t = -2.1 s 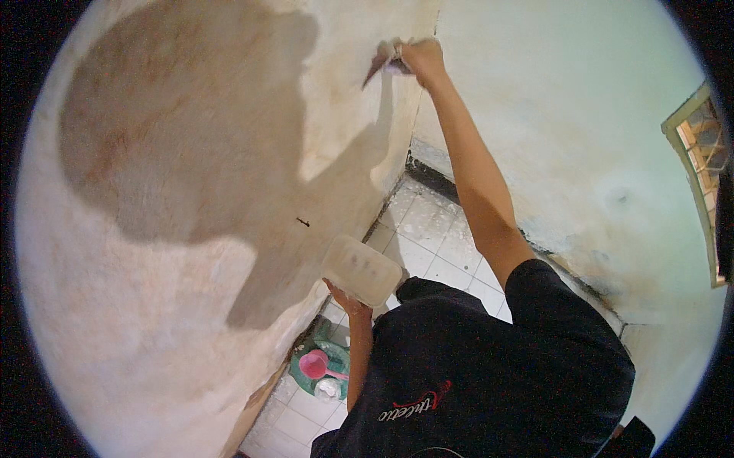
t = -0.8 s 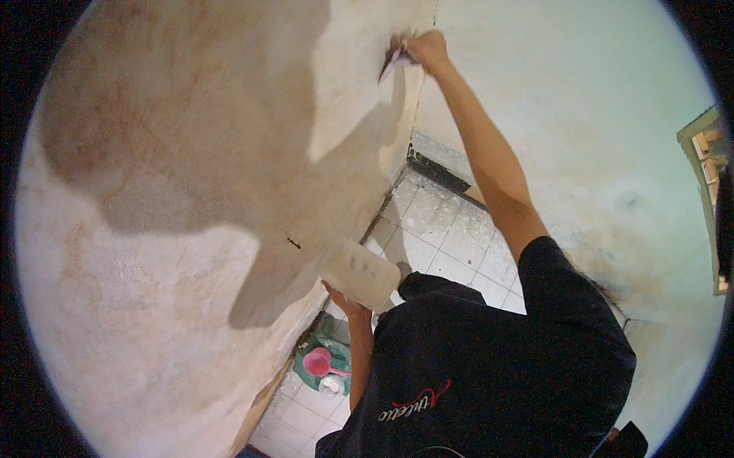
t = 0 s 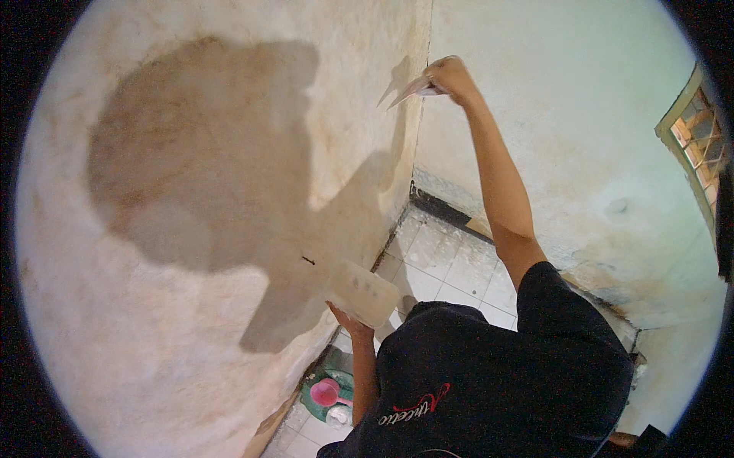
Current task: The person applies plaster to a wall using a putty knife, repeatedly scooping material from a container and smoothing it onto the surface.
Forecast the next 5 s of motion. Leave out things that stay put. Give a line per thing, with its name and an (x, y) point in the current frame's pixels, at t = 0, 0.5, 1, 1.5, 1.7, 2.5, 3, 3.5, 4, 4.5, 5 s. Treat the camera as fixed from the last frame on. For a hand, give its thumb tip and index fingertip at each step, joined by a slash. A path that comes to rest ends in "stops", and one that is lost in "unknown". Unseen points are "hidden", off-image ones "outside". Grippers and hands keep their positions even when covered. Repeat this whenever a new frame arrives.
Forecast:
red putty knife: (411, 89) (363, 11) (388, 63) (432, 71) (421, 107) (440, 102) (408, 23) (447, 47) (393, 167) (416, 58) (404, 154)
left hand: (333, 302)/(342, 281) (325, 309)/(340, 288) (327, 308)/(341, 286) (327, 308)/(342, 288) (327, 306)/(341, 285) (326, 301)/(335, 282) (336, 295)/(343, 274) (332, 304)/(336, 282) (326, 314)/(332, 292) (333, 299)/(342, 280) (338, 317)/(337, 298)
right hand: (430, 70)/(429, 75) outside (405, 41)/(408, 48) (442, 64)/(450, 68) (427, 93)/(431, 95) (432, 97)/(438, 99) (413, 0)/(423, 7) (466, 41)/(471, 40) (405, 160)/(405, 165) (438, 55)/(436, 60) (410, 139)/(417, 146)

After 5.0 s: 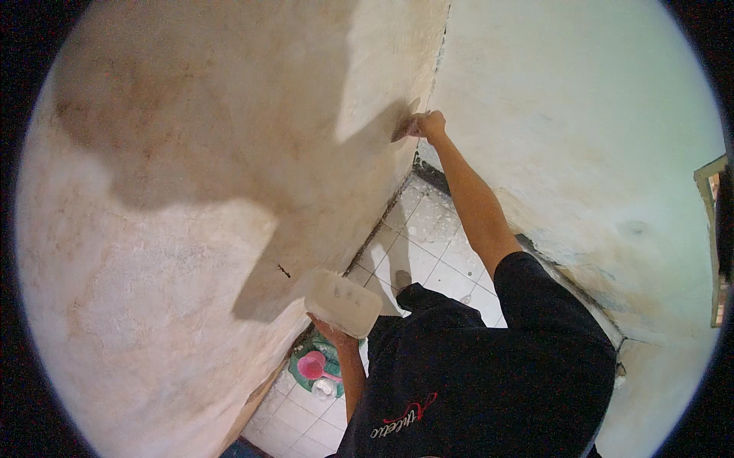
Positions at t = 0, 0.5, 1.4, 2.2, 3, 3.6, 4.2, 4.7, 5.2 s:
translucent plastic plaster container: (342, 303) (358, 283) (364, 320) (345, 357) (379, 340) (369, 340) (370, 332) (360, 334) (351, 340)
red putty knife: (405, 129) (416, 33) (408, 44) (333, 13) (386, 357) (379, 356) (360, 370) (355, 364) (357, 377)
left hand: (318, 319)/(319, 295) (323, 290)/(337, 267) (347, 327)/(348, 303) (315, 360)/(326, 339) (338, 351)/(359, 322) (336, 353)/(349, 323) (337, 356)/(349, 327) (327, 363)/(338, 333) (317, 368)/(325, 336)
right hand: (414, 113)/(421, 121) (427, 6)/(432, 16) (423, 15)/(430, 24) (465, 6)/(467, 13) (399, 366)/(401, 361) (388, 362)/(386, 355) (380, 379)/(375, 368) (377, 378)/(368, 369) (389, 379)/(376, 377)

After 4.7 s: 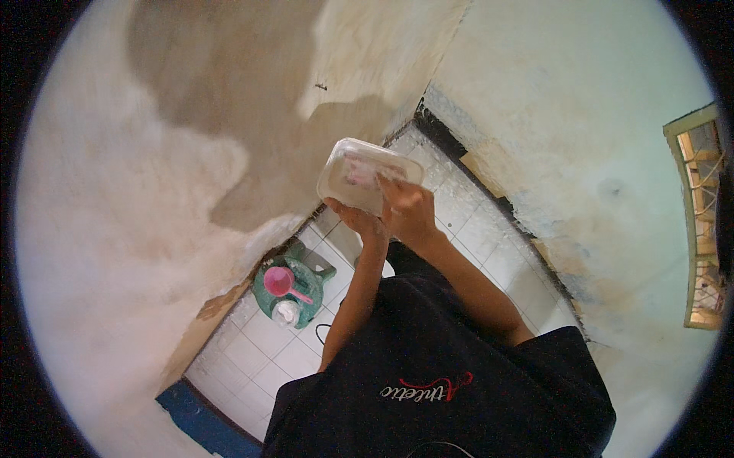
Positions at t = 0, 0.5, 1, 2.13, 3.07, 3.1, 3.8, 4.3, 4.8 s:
red putty knife: (369, 172) (365, 195) (384, 165) (354, 166) (361, 158) (359, 162) (355, 175) (340, 178) (354, 162)
left hand: (326, 201)/(342, 178) (317, 197)/(332, 172) (317, 197)/(331, 171) (332, 190)/(337, 174) (334, 191)/(345, 174) (335, 191)/(346, 175) (331, 191)/(342, 173) (333, 181)/(340, 168) (330, 182)/(332, 170)
right hand: (387, 197)/(382, 179) (397, 205)/(387, 194) (409, 187)/(398, 176) (371, 183)/(359, 172) (380, 172)/(372, 159) (377, 178)/(369, 165) (373, 185)/(368, 167) (363, 187)/(354, 170) (373, 171)/(366, 158)

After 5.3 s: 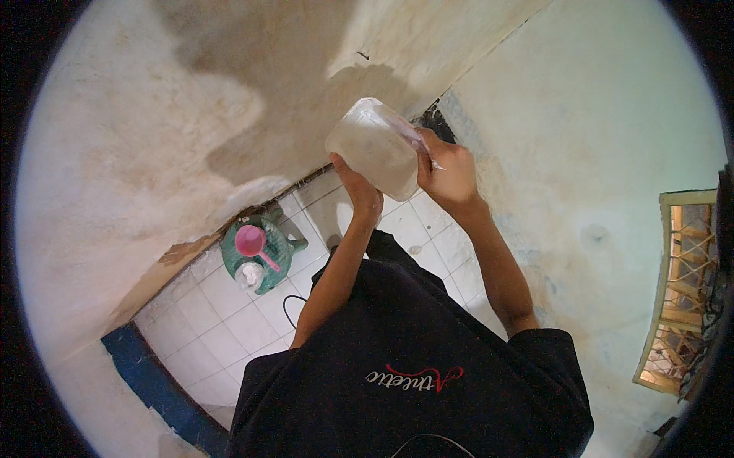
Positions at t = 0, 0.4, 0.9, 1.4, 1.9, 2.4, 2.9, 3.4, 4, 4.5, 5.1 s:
translucent plastic plaster container: (376, 147) (359, 156) (350, 160) (352, 157) (368, 156) (360, 155) stops
red putty knife: (405, 133) (399, 149) (390, 183) (397, 158) (370, 167) (363, 160) (366, 154) (365, 157) (357, 178) (356, 155) (367, 148)
left hand: (332, 156)/(352, 137) (312, 172)/(332, 146) (305, 176)/(324, 149) (311, 169)/(325, 145) (318, 171)/(340, 146) (310, 174)/(334, 146) (309, 176)/(330, 150) (311, 175)/(332, 153) (313, 174)/(334, 153) (312, 174)/(332, 154) (313, 167)/(335, 144)
right hand: (415, 153)/(413, 139) (413, 168)/(418, 157) (393, 200)/(398, 192) (406, 184)/(410, 176) (396, 187)/(392, 171) (385, 189)/(383, 171) (386, 185)/(385, 166) (385, 190)/(381, 168) (384, 193)/(380, 178) (377, 190)/(377, 169) (390, 166)/(384, 151)

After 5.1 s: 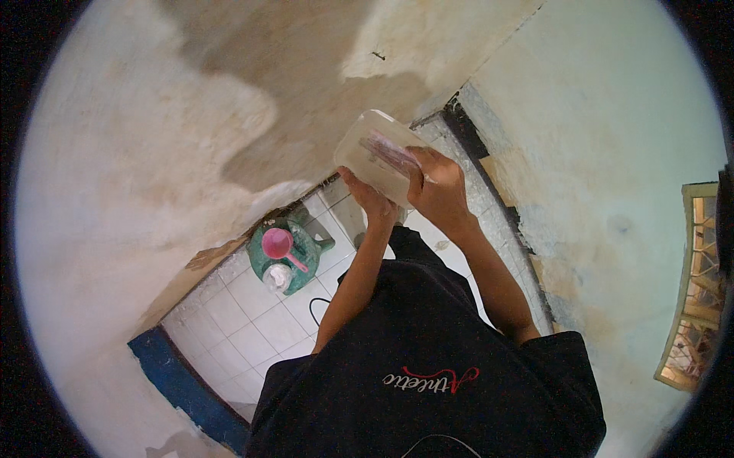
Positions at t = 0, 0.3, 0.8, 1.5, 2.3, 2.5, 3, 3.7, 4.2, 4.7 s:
translucent plastic plaster container: (382, 157) (383, 159) (382, 159) (377, 162) (392, 165) (394, 161) (402, 154) (405, 151) (403, 152) (396, 152)
red putty knife: (390, 152) (384, 161) (365, 176) (366, 178) (401, 157) (407, 154) (412, 166) (409, 162) (412, 173) (422, 144)
left hand: (337, 172)/(357, 147) (336, 168)/(359, 144) (331, 171)/(352, 149) (328, 173)/(351, 151) (344, 169)/(366, 149) (348, 167)/(369, 147) (351, 165)/(368, 144) (353, 163)/(369, 144) (352, 165)/(366, 146) (347, 169)/(361, 148)
right hand: (414, 169)/(407, 154) (411, 173)/(404, 159) (391, 186)/(388, 175) (391, 184)/(387, 176) (423, 165)/(419, 160) (428, 161)/(426, 155) (444, 174)/(442, 169) (442, 178)/(437, 168) (439, 185)/(435, 177) (447, 167)/(446, 159)

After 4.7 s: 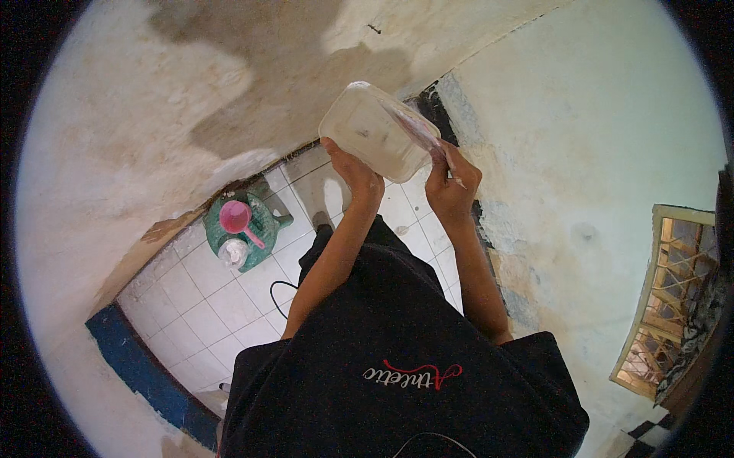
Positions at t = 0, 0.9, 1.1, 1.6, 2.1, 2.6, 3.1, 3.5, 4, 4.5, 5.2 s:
translucent plastic plaster container: (377, 131) (364, 125) (373, 126) (380, 148) (389, 162) (381, 164) (384, 154) (386, 129) (359, 130) (309, 179) (291, 189)
red putty knife: (411, 125) (417, 123) (395, 134) (397, 143) (398, 161) (397, 161) (421, 154) (425, 136) (424, 108) (380, 54) (402, 77)
left hand: (323, 142)/(340, 122) (314, 145)/(330, 123) (318, 141)/(334, 120) (332, 141)/(360, 127) (349, 149)/(370, 143) (342, 152)/(359, 144) (344, 136)/(365, 130) (347, 111)/(367, 106) (315, 123)/(335, 112) (269, 185)/(286, 165) (251, 200)/(266, 177)
right hand: (433, 152)/(433, 144) (424, 155)/(422, 149) (414, 157)/(412, 147) (418, 163)/(416, 146) (416, 164)/(415, 156) (411, 165)/(405, 164) (435, 165)/(424, 157) (437, 144)/(424, 130) (443, 116)/(427, 104) (394, 40)/(383, 44) (412, 64)/(400, 68)

